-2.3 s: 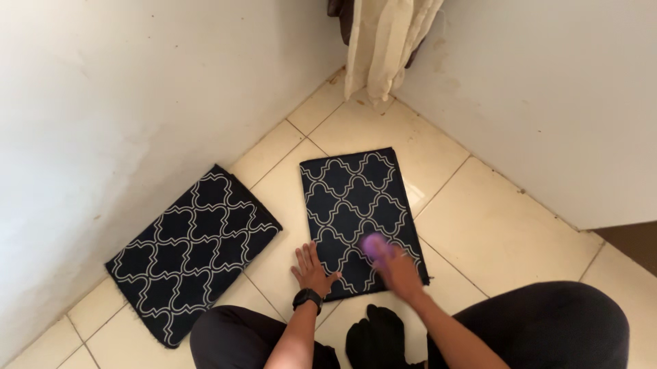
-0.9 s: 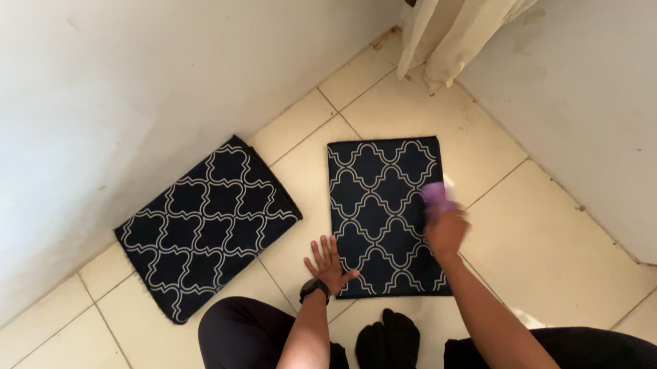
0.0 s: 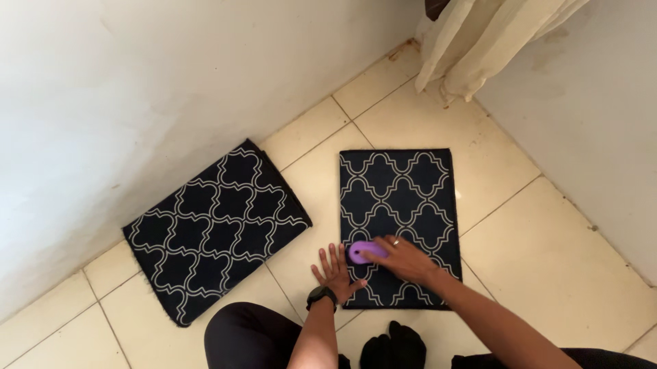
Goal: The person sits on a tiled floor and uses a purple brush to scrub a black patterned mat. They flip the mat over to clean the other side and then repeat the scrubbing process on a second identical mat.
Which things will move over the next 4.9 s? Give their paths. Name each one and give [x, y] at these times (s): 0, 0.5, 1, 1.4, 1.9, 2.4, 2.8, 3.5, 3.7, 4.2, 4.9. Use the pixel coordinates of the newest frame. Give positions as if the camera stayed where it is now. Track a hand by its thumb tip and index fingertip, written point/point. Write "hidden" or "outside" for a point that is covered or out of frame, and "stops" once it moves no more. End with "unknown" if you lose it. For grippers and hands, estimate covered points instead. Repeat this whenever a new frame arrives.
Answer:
purple scrub brush: [368, 252] [365, 227] [348, 214] [404, 160] [424, 167] [404, 203] [371, 246] [416, 248] [467, 232] [482, 240] [415, 223]
right hand: [387, 258]/[362, 251] [380, 240]/[359, 224] [358, 228]/[345, 211] [398, 174]/[408, 151] [419, 178]/[417, 157] [412, 215]/[398, 201] [378, 262]/[369, 246] [416, 257]/[407, 248] [456, 243]/[474, 224] [465, 251]/[483, 231] [410, 237]/[417, 216]

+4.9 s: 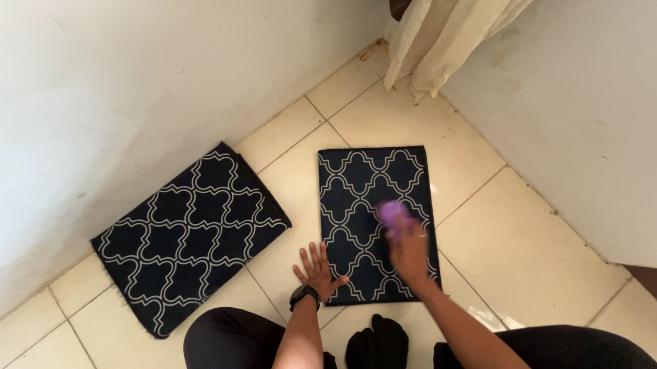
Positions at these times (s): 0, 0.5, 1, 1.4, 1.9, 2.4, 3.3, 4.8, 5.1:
purple scrub brush: [395, 218] [389, 190] [427, 180] [350, 208] [490, 239] [499, 286] stops
small black patterned mat: [377, 223] [377, 223] [377, 223] [377, 223] [377, 223] [380, 230] [379, 236] [248, 234] [221, 257]
large black patterned mat: [191, 238] [191, 238] [191, 238] [191, 238] [191, 238] [191, 238] [190, 233] [489, 200] [450, 187]
left hand: [350, 279]/[321, 244] [351, 281]/[322, 247] [353, 281]/[324, 247] [350, 282]/[322, 247] [349, 278]/[321, 244] [354, 279]/[331, 250] [233, 231]/[234, 217] [173, 249]/[167, 239] [204, 253]/[191, 238]
right hand: [391, 232]/[396, 212] [384, 203]/[393, 183] [419, 189]/[434, 170] [356, 224]/[345, 206] [472, 242]/[504, 235] [415, 273]/[443, 276] [409, 281]/[435, 262] [515, 227]/[507, 220] [473, 227]/[467, 223]

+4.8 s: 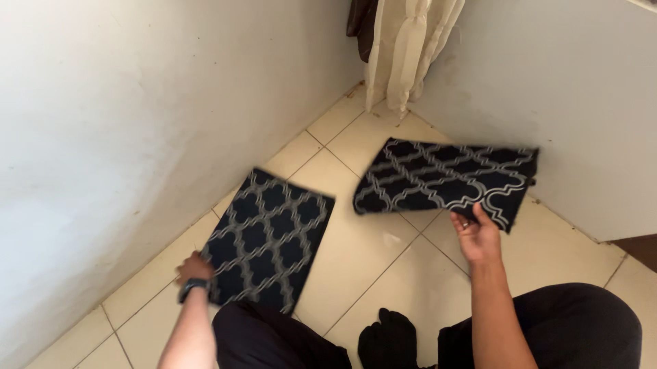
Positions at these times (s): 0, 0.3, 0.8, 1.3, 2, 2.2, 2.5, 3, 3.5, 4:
small black patterned mat: [265, 244] [243, 264] [234, 268] [202, 281] [207, 278] stops
large black patterned mat: [448, 181] [421, 180] [386, 199] [383, 203] [378, 242] [378, 248] [373, 254] [385, 155] [380, 212] [372, 208]
left hand: [204, 260]/[200, 254] [230, 263]/[218, 252] [303, 265]/[291, 244] [277, 274]/[260, 253] [325, 239]/[303, 230] [321, 237]/[317, 236] [317, 249]/[311, 255] [266, 159]/[263, 144] [316, 260]/[310, 257] [312, 251]/[309, 251]
right hand: [478, 203]/[472, 200] [449, 213]/[445, 211] [401, 261]/[388, 272] [413, 248]/[440, 247] [430, 247]/[445, 239] [432, 255]/[437, 243] [428, 249]/[426, 238] [481, 128]/[489, 134] [457, 249]/[456, 240] [433, 252]/[440, 241]

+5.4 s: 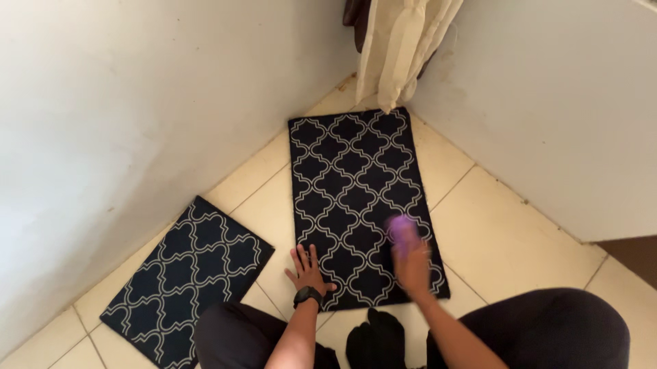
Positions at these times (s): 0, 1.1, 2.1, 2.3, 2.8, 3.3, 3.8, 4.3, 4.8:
purple scrub brush: [403, 235] [419, 214] [380, 199] [332, 240] [402, 250] [408, 265] [353, 273] [341, 255] [359, 219]
left hand: [337, 288]/[311, 244] [342, 294]/[319, 246] [345, 296]/[322, 248] [345, 296]/[322, 249] [343, 294]/[320, 246] [349, 307]/[323, 263] [340, 269]/[310, 236] [339, 277]/[313, 241] [343, 271]/[315, 242]
right hand: [398, 248]/[404, 228] [412, 223]/[420, 204] [377, 211]/[381, 191] [349, 248]/[332, 233] [397, 265]/[416, 241] [402, 281]/[419, 253] [365, 285]/[345, 275] [356, 259]/[338, 249] [365, 236]/[356, 218]

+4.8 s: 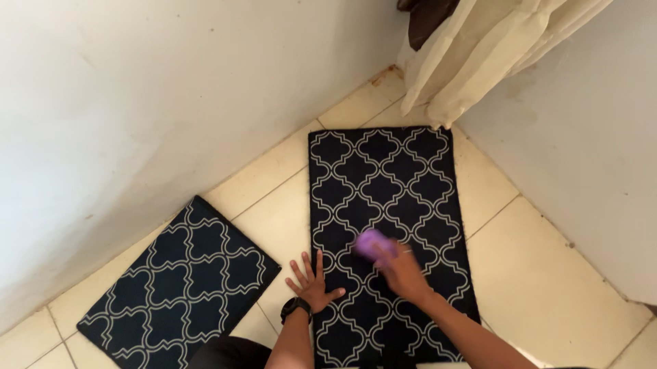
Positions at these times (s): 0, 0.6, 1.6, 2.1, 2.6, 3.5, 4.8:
purple scrub brush: [377, 246] [350, 253] [383, 202] [429, 185] [388, 174] [338, 198] [416, 164]
right hand: [381, 264]/[374, 244] [370, 262]/[349, 249] [381, 217]/[384, 198] [416, 201]/[433, 180] [379, 191]/[388, 173] [356, 211]/[345, 197] [410, 177]/[414, 154]

